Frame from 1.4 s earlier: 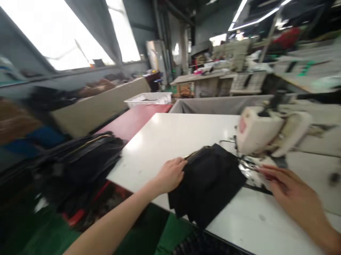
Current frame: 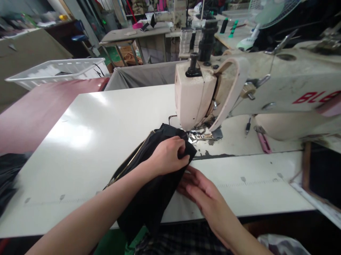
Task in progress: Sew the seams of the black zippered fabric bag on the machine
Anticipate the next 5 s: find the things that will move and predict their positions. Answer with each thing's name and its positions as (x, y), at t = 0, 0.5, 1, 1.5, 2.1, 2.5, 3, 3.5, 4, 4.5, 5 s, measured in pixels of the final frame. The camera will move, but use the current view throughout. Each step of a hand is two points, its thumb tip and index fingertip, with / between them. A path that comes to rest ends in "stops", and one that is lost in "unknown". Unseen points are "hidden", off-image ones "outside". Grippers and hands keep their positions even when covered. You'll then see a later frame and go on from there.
black zippered fabric bag: (152, 181) (145, 172) (145, 169) (147, 169) (151, 177) (152, 177) (162, 183) (166, 180) (165, 185) (162, 170) (163, 177)
left hand: (186, 156)/(182, 154) (181, 157)/(190, 147) (187, 155)/(194, 146) (186, 162)/(193, 147) (189, 144)/(192, 145) (187, 142)/(185, 144) (184, 143)/(185, 144) (184, 140)/(185, 140) (190, 158)/(184, 142) (170, 194)/(185, 176) (184, 229)/(192, 219)
right hand: (185, 180)/(181, 164) (186, 151)/(186, 153) (189, 150)/(189, 150) (192, 149)/(190, 150) (189, 150)/(190, 153) (185, 155)/(186, 146) (190, 161)/(186, 144) (191, 156)/(186, 140) (187, 181)/(189, 155) (183, 200)/(182, 208) (182, 221)/(178, 222)

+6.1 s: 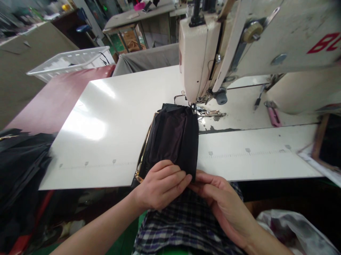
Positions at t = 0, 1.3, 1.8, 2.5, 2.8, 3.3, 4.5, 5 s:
black zippered fabric bag: (168, 143) (170, 143) (170, 143) (169, 142) (170, 145) (171, 127) (166, 98) (163, 125)
left hand: (185, 184)/(192, 179) (187, 176)/(191, 177) (185, 185)/(192, 181) (190, 180)/(189, 180) (194, 143)/(196, 128) (189, 151)/(196, 143) (181, 115)/(189, 113) (190, 145)/(184, 129)
right hand: (196, 192)/(187, 183) (189, 178)/(180, 177) (188, 182)/(182, 186) (196, 178)/(190, 176) (201, 172)/(190, 170) (208, 152)/(194, 149) (207, 129)/(194, 121) (214, 135)/(203, 125)

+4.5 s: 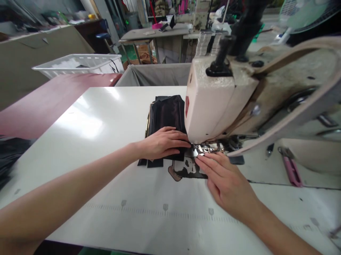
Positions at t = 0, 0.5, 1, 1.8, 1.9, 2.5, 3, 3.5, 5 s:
black zippered fabric bag: (165, 126) (157, 158) (153, 161) (154, 161) (154, 160) (153, 160) (153, 161) (153, 164) (161, 168)
left hand: (180, 150)/(190, 147) (187, 192)/(181, 168) (190, 178)/(184, 180) (182, 187)/(195, 160) (182, 189)/(197, 161) (186, 196)/(201, 161) (193, 185)/(201, 156) (196, 158)/(194, 159) (188, 145)/(187, 145)
right hand: (209, 175)/(195, 161) (219, 193)/(206, 173) (224, 201)/(215, 177) (196, 170)/(192, 162) (196, 169)/(193, 166) (201, 168)/(203, 176) (197, 168)/(194, 168) (195, 166)/(195, 160) (194, 173)/(193, 151)

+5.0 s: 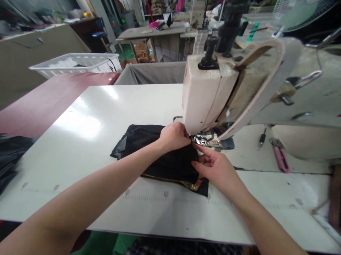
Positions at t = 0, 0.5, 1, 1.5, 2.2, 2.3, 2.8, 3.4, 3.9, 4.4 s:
black zippered fabric bag: (161, 160) (161, 158) (153, 149) (154, 149) (153, 149) (153, 150) (154, 148) (155, 149) (155, 146) (156, 146)
left hand: (186, 139)/(186, 139) (186, 139)/(185, 136) (185, 171)/(188, 166) (187, 173)/(191, 174) (186, 174)/(192, 175) (185, 174)/(193, 174) (186, 172)/(188, 173) (188, 173)/(190, 174) (181, 164)/(185, 167) (188, 175)/(188, 177)
right hand: (191, 163)/(191, 145) (193, 161)/(194, 146) (184, 178)/(183, 170) (186, 175)/(186, 178) (186, 177)/(185, 175) (186, 176)/(185, 175) (197, 178)/(189, 172) (202, 187)/(196, 171) (198, 174)/(191, 161) (200, 174)/(196, 160)

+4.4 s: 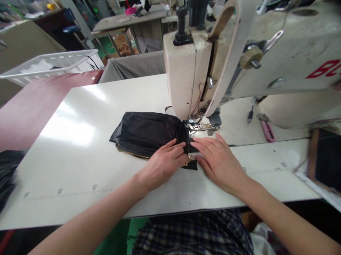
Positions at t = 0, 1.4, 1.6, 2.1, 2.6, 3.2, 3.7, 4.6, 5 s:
black zippered fabric bag: (151, 137) (150, 141) (150, 142) (148, 142) (148, 141) (147, 136) (148, 132) (148, 132) (148, 125)
left hand: (184, 158)/(186, 160) (189, 159)/(193, 158) (190, 160)/(193, 159) (191, 158)/(190, 160) (189, 159)/(192, 160) (185, 146)/(193, 146) (187, 147)/(191, 144) (185, 147)/(188, 143) (183, 139)/(187, 136)
right hand: (195, 156)/(191, 144) (195, 165)/(192, 149) (195, 166)/(190, 148) (190, 163)/(184, 147) (189, 162)/(185, 148) (192, 151)/(186, 135) (199, 157)/(193, 144) (196, 152)/(189, 143) (196, 149)/(190, 137)

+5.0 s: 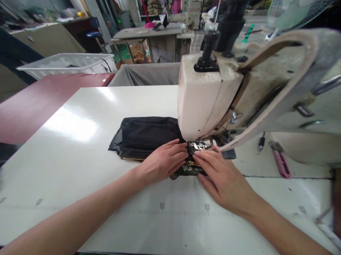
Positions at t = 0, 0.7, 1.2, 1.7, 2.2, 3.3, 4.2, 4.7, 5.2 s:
black zippered fabric bag: (149, 139) (149, 140) (151, 130) (154, 129) (147, 131) (112, 176) (146, 214) (152, 237) (134, 232)
left hand: (186, 160)/(191, 157) (186, 161)/(192, 158) (185, 148)/(189, 148) (183, 147)/(189, 149) (176, 123)/(174, 118) (143, 190)/(138, 187) (134, 205)/(144, 193) (141, 220)/(137, 217) (85, 213)/(91, 232)
right hand: (200, 174)/(194, 158) (201, 168)/(192, 156) (202, 168)/(195, 151) (204, 165)/(196, 151) (209, 164)/(202, 155) (185, 211)/(173, 201) (151, 221)/(151, 190) (140, 225)/(144, 232) (157, 227)/(155, 228)

